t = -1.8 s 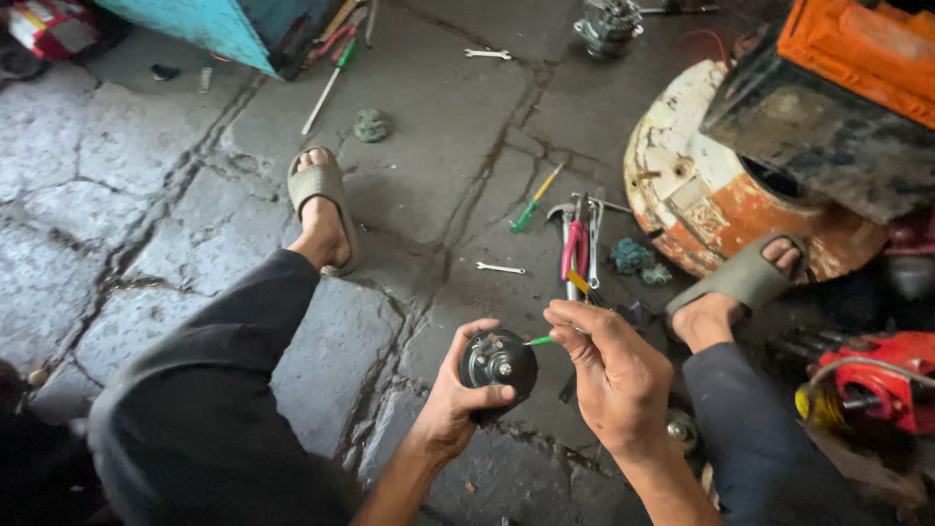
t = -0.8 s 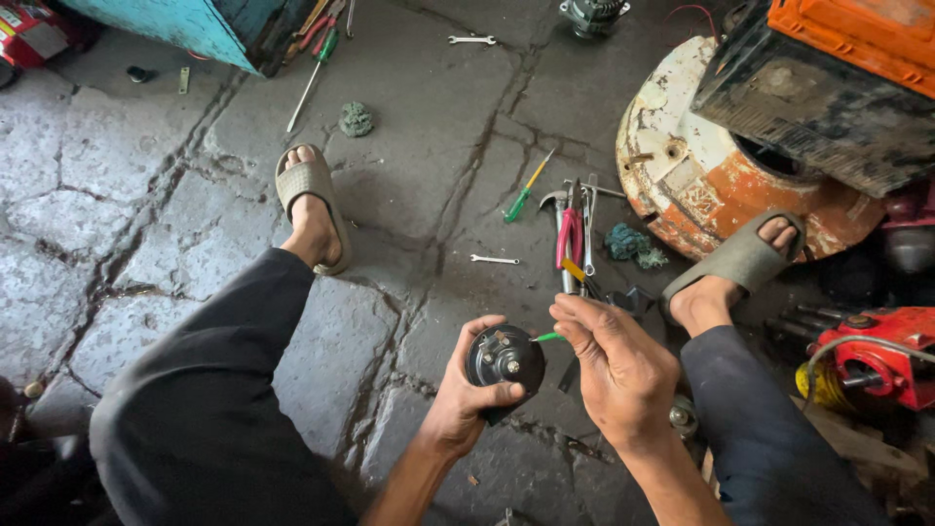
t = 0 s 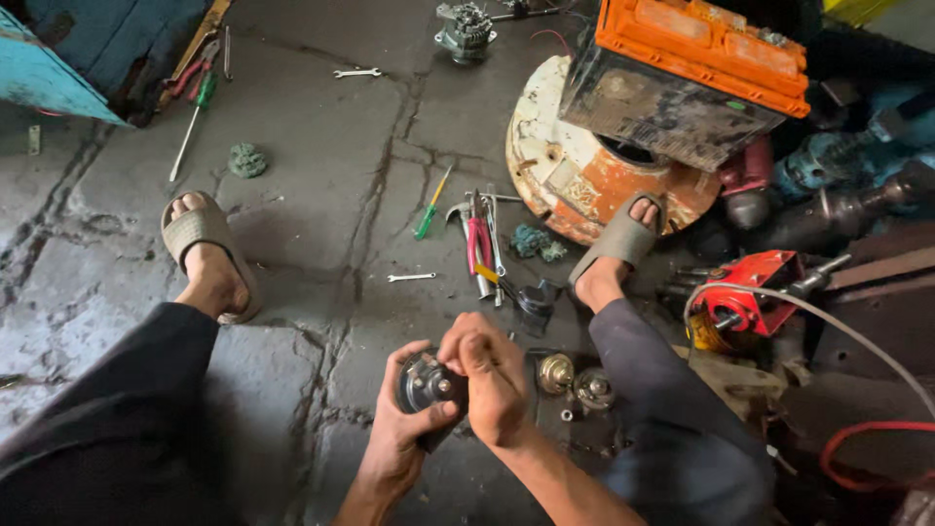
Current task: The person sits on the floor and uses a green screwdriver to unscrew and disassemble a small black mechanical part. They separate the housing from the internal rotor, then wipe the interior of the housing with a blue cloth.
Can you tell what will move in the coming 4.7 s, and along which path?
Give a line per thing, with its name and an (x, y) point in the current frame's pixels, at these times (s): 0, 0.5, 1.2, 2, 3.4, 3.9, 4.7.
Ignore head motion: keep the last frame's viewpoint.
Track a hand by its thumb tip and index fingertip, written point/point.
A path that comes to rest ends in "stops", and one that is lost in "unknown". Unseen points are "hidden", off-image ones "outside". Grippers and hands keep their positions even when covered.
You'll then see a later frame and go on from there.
small green screwdriver: hidden hidden (476, 363) (462, 351) (464, 349) (459, 352) (486, 356)
black round housing: (432, 383) (448, 395) (454, 388) (427, 374) (421, 374) stops
dark round base with bracket: (432, 432) (445, 449) (451, 438) (425, 420) stops
left hand: (454, 410)/(427, 348) (471, 431)/(443, 357) (474, 419)/(452, 356) (450, 400)/(420, 343) (445, 399)/(417, 345) (447, 400)/(415, 343) (428, 400)/(417, 341)
right hand: (471, 335)/(452, 360) (493, 316)/(512, 362) (471, 331)/(479, 347) (469, 356)/(470, 337) (459, 353)/(468, 331) (471, 352)/(468, 338) (449, 364)/(431, 333)

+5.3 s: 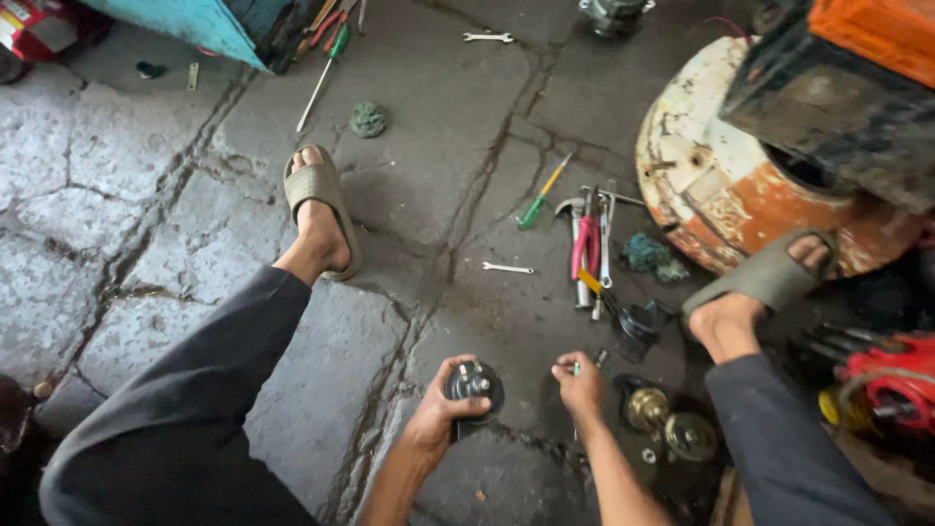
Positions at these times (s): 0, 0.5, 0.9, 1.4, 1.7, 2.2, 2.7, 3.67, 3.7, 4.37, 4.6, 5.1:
small green screwdriver: (576, 368) (562, 336) hidden hidden hidden hidden (585, 404) stops
black round housing: (473, 386) (463, 386) (465, 385) (465, 377) (463, 374) (497, 373) (550, 401) (639, 391) stops
metal rotor disc with beige rim: hidden hidden hidden hidden hidden hidden (516, 406) (542, 417) stops
dark round base with bracket: (469, 418) (458, 420) (460, 420) (460, 416) (460, 412) (494, 407) (517, 429) (524, 455) stops
left hand: (488, 407)/(474, 362) (478, 402)/(459, 361) (483, 401)/(463, 359) (483, 398)/(464, 353) (481, 393)/(462, 347) (495, 390)/(496, 338) (518, 438)/(539, 343) (501, 447)/(542, 350) stops
right hand: (551, 363)/(560, 356) (550, 331)/(554, 326) (549, 329)/(540, 296) (533, 365)/(521, 335) (562, 364)/(556, 336) (520, 389)/(515, 338) (541, 439)/(557, 365) (698, 365)/(608, 348) (698, 365)/(609, 348) (690, 355)/(598, 345) stops

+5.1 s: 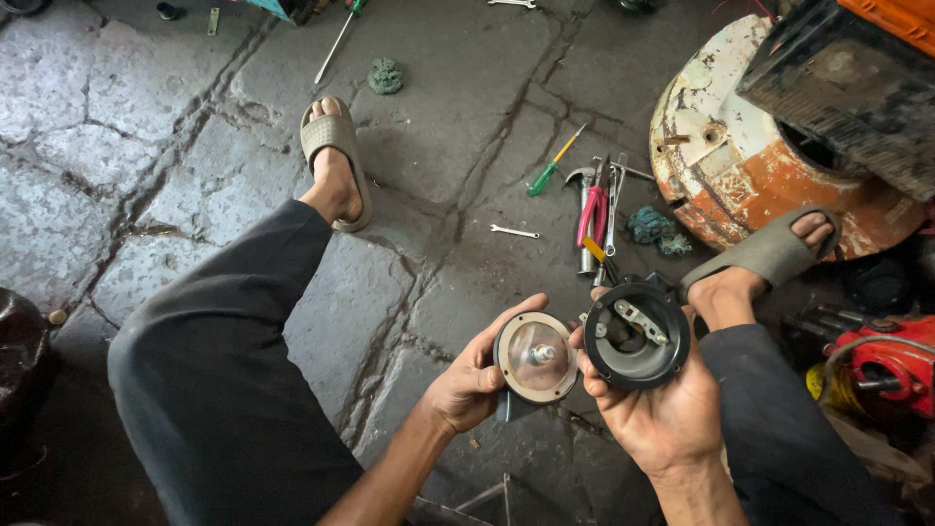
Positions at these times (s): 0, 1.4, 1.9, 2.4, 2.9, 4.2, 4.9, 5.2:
black round housing: (637, 336) (630, 334) (606, 347) (675, 375) (666, 411) (664, 356) hidden hidden
metal rotor disc with beige rim: (538, 357) (539, 358) (543, 361) (618, 364) (709, 370) (584, 358) (610, 350) (599, 350)
dark round base with bracket: (516, 396) (516, 396) (514, 369) (521, 348) (523, 353) (526, 358) (457, 336) (446, 316)
left hand: (496, 374)/(541, 301) (501, 377)/(541, 302) (516, 399)/(546, 307) (481, 379)/(527, 287) (482, 380)/(531, 291) (492, 382)/(537, 298) (442, 311)/(446, 306) (442, 307)/(421, 294)
right hand: (690, 309)/(599, 296) (584, 357)/(592, 336) (558, 378)/(566, 350) (642, 373)/(638, 344) (783, 361)/(695, 295) (605, 373)/(615, 341) (657, 341)/(627, 326) (646, 340)/(606, 324)

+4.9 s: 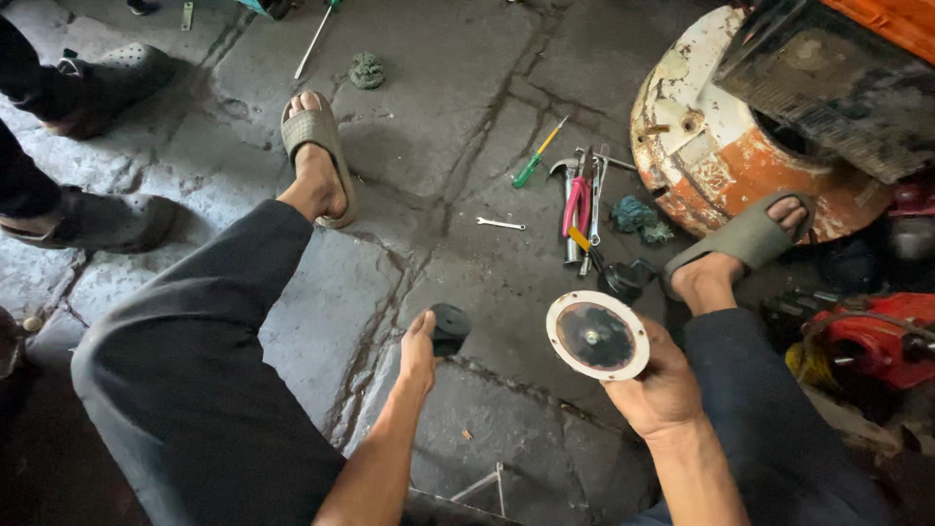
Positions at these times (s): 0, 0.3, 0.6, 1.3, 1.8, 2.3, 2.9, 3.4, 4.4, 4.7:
black round housing: hidden hidden hidden (606, 361) (604, 382) (593, 374) (595, 369) (631, 347) (678, 316) (601, 316)
metal rotor disc with beige rim: (598, 335) (587, 335) (589, 331) (557, 305) (561, 320) (545, 317) (519, 293) (517, 294) (471, 337) (483, 344)
dark round base with bracket: (447, 329) (436, 309) hidden hidden hidden hidden hidden hidden (435, 308) (435, 308)
left hand: (431, 304)/(435, 300) (431, 301)/(409, 288) (495, 260)/(498, 234) (530, 297)/(533, 284) (530, 306)/(537, 291) (549, 329)/(545, 301) (528, 306)/(524, 287) (528, 307)/(525, 282) (471, 356)/(476, 329) (506, 345)/(491, 309)
right hand: (642, 325)/(613, 312) (631, 324)/(593, 310) (633, 321)/(595, 305) (635, 320)/(582, 310) (602, 345)/(579, 334) (577, 349)/(570, 327) (567, 344)/(589, 331) (564, 349)/(567, 314) (744, 300)/(675, 282) (656, 290)/(582, 288)

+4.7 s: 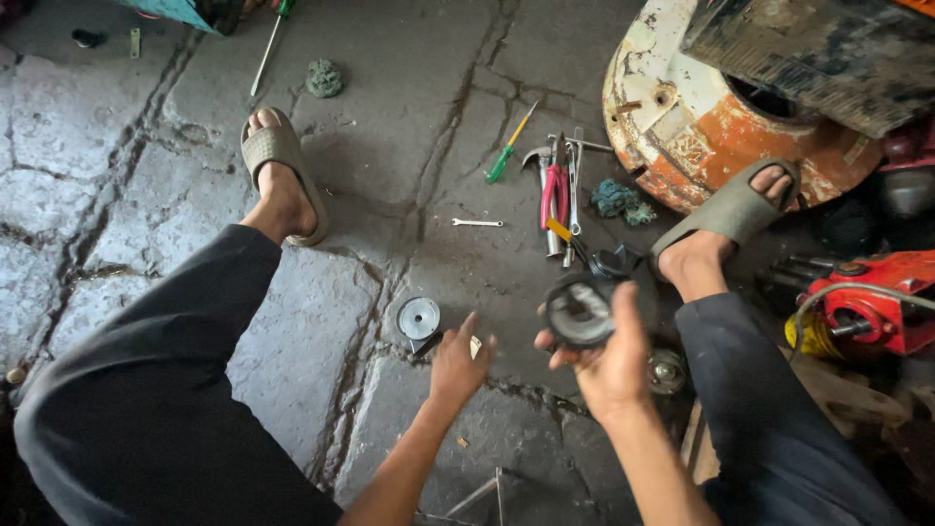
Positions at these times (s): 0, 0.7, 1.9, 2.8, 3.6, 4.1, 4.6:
black round housing: (583, 311) (462, 330) (485, 344) hidden (470, 332) (464, 358) (455, 320)
dark teal cloth: (614, 197) (614, 197) (475, 363) (482, 350) (601, 321) (452, 370) (604, 409)
left hand: (497, 346)/(479, 309) (425, 314)/(453, 288) (461, 277)/(492, 293) (462, 280)/(453, 295) (444, 289)/(476, 295) (444, 298)/(468, 306) (431, 282)/(459, 287)
right hand: (636, 279)/(561, 283) (613, 224)/(632, 192) (490, 359)/(487, 307) (507, 340)/(499, 310) (686, 303)/(647, 268) (480, 400)/(464, 367) (650, 408)/(619, 396)

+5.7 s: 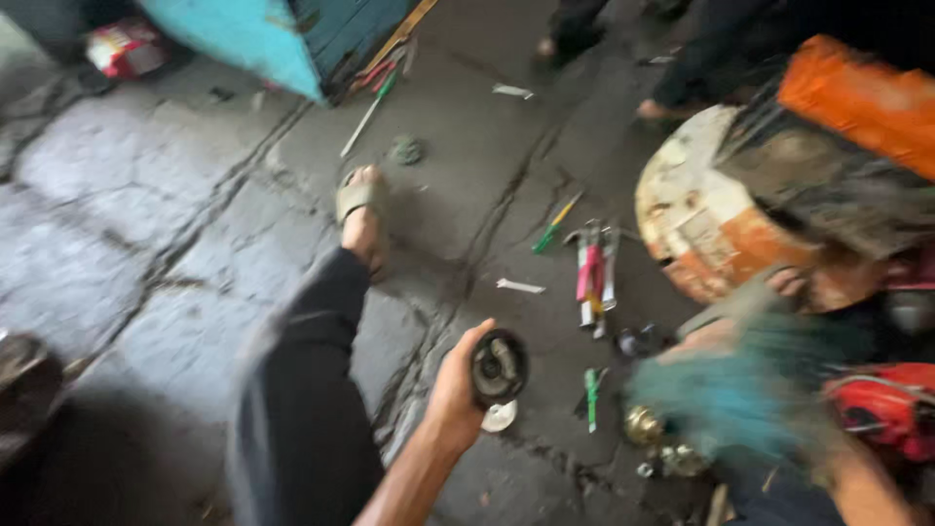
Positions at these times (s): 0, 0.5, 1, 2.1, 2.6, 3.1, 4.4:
black round housing: (498, 367) (497, 362) (504, 362) (628, 392) (641, 412) (636, 405) (490, 480)
dark teal cloth: (716, 402) (681, 365) (674, 412) (720, 213) stops
right hand: (729, 379)/(715, 353) (811, 347)/(788, 330) (732, 347)/(714, 329) (601, 414)/(624, 347) (619, 436)/(628, 366) (620, 429)/(623, 362) outside/(475, 487)

